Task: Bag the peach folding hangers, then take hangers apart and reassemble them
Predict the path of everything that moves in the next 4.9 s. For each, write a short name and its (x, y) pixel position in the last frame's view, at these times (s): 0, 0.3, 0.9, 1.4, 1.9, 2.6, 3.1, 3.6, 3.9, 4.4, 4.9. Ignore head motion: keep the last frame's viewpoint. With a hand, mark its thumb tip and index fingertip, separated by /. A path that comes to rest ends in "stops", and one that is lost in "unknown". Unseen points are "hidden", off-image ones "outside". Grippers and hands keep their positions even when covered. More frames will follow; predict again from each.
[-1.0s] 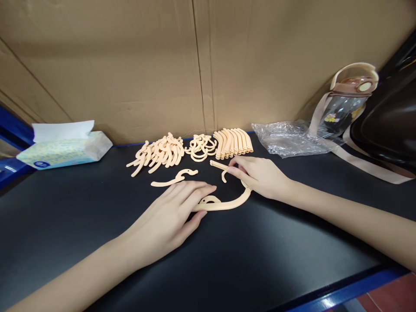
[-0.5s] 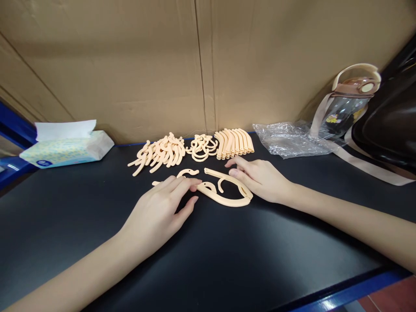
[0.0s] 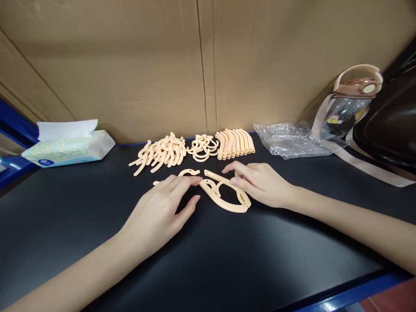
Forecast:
peach folding hanger: (226, 193) (218, 201) (210, 206) (212, 190) (213, 190) (210, 195) (209, 196) (204, 201) stops
peach hanger end arm: (180, 174) (180, 174) (180, 174) (180, 174) (180, 174) (180, 174) (180, 174) (180, 174) (177, 177) (172, 173) (169, 169)
left hand: (196, 196)/(200, 184) (199, 197)/(204, 184) (201, 198)/(204, 192) (207, 210)/(215, 201) (210, 216)/(219, 200) (209, 216)/(219, 208) (209, 223)/(219, 219) (172, 181)/(182, 167) (172, 180)/(178, 172) (158, 181)/(171, 171) (154, 177)/(168, 169)
right hand: (228, 178)/(225, 176) (226, 206)/(218, 191) (226, 195)/(218, 188) (223, 210)/(224, 198) (224, 186)/(224, 183) (224, 197)/(218, 187) (224, 192)/(219, 184) (224, 198)/(215, 184) stops

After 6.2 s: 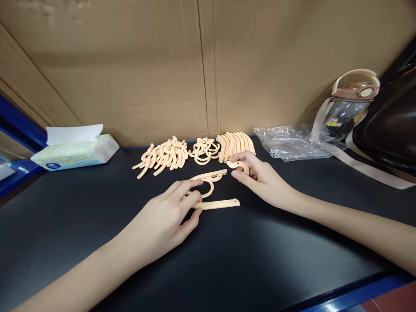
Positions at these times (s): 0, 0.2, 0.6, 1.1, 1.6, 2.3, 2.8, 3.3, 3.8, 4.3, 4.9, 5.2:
peach folding hanger: (207, 192) (203, 192) (203, 191) (200, 195) (199, 197) (197, 196) (198, 196) (198, 196) (198, 197) (199, 198) (200, 202) (197, 205)
peach hanger end arm: (246, 168) (243, 175) (241, 181) (231, 182) (232, 184) (227, 189) (235, 191) (233, 195) (228, 199) (230, 201) (233, 204) (234, 205)
left hand: (198, 207)/(198, 209) (194, 206)/(194, 208) (212, 215)/(218, 191) (205, 209)/(205, 215) (210, 211)/(198, 217) (209, 207)/(203, 214) (209, 208)/(209, 215) (210, 210)/(214, 209) (210, 213)/(218, 208) (210, 213)/(215, 214) (207, 207)/(205, 214) (200, 201)/(203, 195)
right hand: (234, 173)/(231, 166) (233, 182)/(229, 174) (230, 184)/(223, 177) (226, 186)/(228, 192) (228, 181)/(238, 194) (225, 190)/(234, 202) (222, 201)/(227, 197) (221, 201)/(231, 206) (223, 204)/(235, 207) (225, 207)/(236, 203) (227, 210)/(236, 207) (233, 206)/(231, 208)

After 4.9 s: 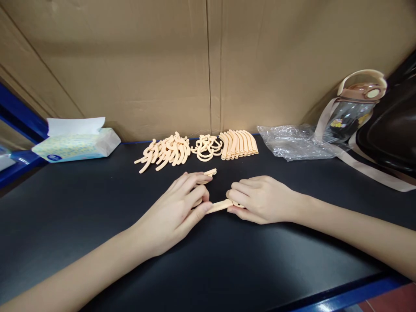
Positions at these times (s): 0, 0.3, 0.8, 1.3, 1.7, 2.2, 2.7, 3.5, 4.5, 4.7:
peach folding hanger: (203, 198) (199, 200) (198, 200) (196, 201) (197, 206) (197, 206) (199, 203) (201, 200) stops
peach hanger end arm: (236, 200) (237, 201) (222, 183) (223, 189) (225, 201) (224, 203) (220, 209) (220, 207) stops
left hand: (210, 202)/(208, 210) (203, 196)/(206, 191) (204, 190)/(204, 188) (199, 188)/(202, 179) (198, 188)/(198, 177) (193, 180)/(198, 174) (193, 178)/(197, 174) (194, 178)/(198, 173) (192, 176)/(194, 169) (192, 174)/(193, 169)
right hand: (230, 206)/(238, 204) (235, 202)/(233, 204) (235, 193)/(225, 201) (239, 193)/(233, 210) (230, 228)/(240, 221) (230, 237)/(224, 205) (234, 220)/(223, 213) (231, 210)/(221, 202) (233, 208)/(219, 187) (233, 207)/(218, 188)

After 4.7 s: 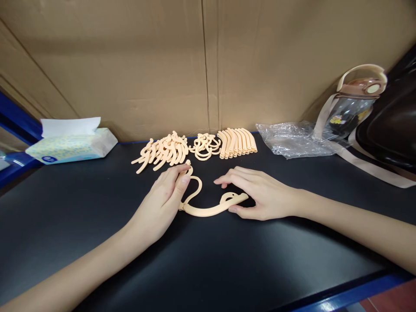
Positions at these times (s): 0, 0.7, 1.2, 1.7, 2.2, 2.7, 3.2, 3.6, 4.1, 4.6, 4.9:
peach folding hanger: (200, 199) (203, 205) (204, 207) (212, 204) (222, 203) (223, 202) (218, 201) (214, 197) (211, 194) (185, 191) (163, 188)
peach hanger end arm: (220, 205) (216, 209) (216, 209) (222, 203) (231, 196) (227, 192) (220, 188) (212, 185) (210, 181) (183, 179) (161, 178)
left hand: (189, 174)/(191, 168) (194, 180)/(198, 172) (187, 185)/(198, 172) (192, 201)/(205, 177) (201, 207)/(212, 180) (208, 213)/(214, 180) (211, 218)/(214, 182) (213, 214)/(208, 179) (212, 210)/(208, 178) (187, 204)/(184, 180) (164, 197)/(164, 179)
right hand: (232, 207)/(217, 188) (227, 204)/(216, 186) (227, 204)/(215, 185) (231, 188)/(220, 173) (231, 183)/(230, 183) (225, 198)/(227, 189) (226, 220)/(230, 198) (227, 219)/(231, 194) (226, 210)/(233, 190) (225, 208)/(227, 189) (226, 208)/(227, 188)

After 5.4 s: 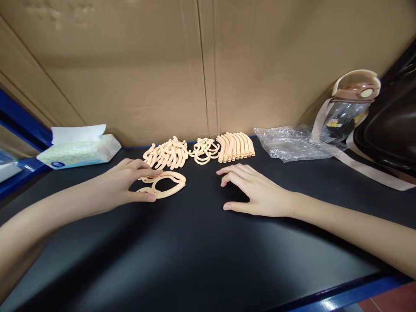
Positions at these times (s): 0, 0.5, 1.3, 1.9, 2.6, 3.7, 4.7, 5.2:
peach hanger end arm: (147, 163) (147, 163) (145, 163) (144, 150) (210, 199) (210, 200) (217, 184) (213, 184)
peach hanger end arm: hidden hidden hidden hidden (142, 161) (149, 160) (160, 145) (208, 190)
left hand: (161, 191)/(163, 175) (157, 169)/(152, 161) (150, 166)/(145, 163) (146, 158)/(140, 155) (195, 204)/(196, 208) (150, 163)/(141, 170) (148, 153)/(141, 164) (188, 192)/(180, 202)
right hand: (224, 209)/(224, 192) (223, 210)/(224, 193) (223, 209)/(224, 193) (223, 206)/(223, 190) (225, 193)/(220, 183) (227, 188)/(231, 192) (229, 178)/(231, 178) (229, 181)/(227, 180)

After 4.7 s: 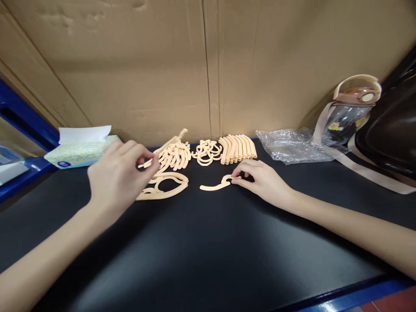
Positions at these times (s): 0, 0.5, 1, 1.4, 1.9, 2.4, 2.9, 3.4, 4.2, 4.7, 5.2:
peach hanger end arm: (166, 146) (212, 190) (220, 186) (219, 184) (218, 185) (218, 185) (218, 185) stops
peach hanger hook: hidden hidden hidden hidden hidden hidden (203, 151) (203, 151) (208, 152) (219, 184) (212, 216)
left hand: (154, 153)/(146, 164) (193, 192)/(184, 203) (207, 202)/(213, 188) (207, 206)/(212, 188) (206, 207)/(212, 188) (205, 205)/(213, 189) (204, 206)/(213, 190) (204, 192)/(207, 180) (207, 153)/(204, 158) (221, 190)/(208, 197) (213, 227)/(214, 234)
right hand: (232, 179)/(234, 180) (232, 182)/(230, 181) (237, 183)/(237, 181) (235, 181)/(232, 178) (235, 180)/(234, 181) (235, 179)/(234, 181) (235, 179)/(235, 181) (235, 178)/(234, 176) (238, 176)/(237, 177) (239, 171)/(240, 173) (250, 155)/(250, 158)

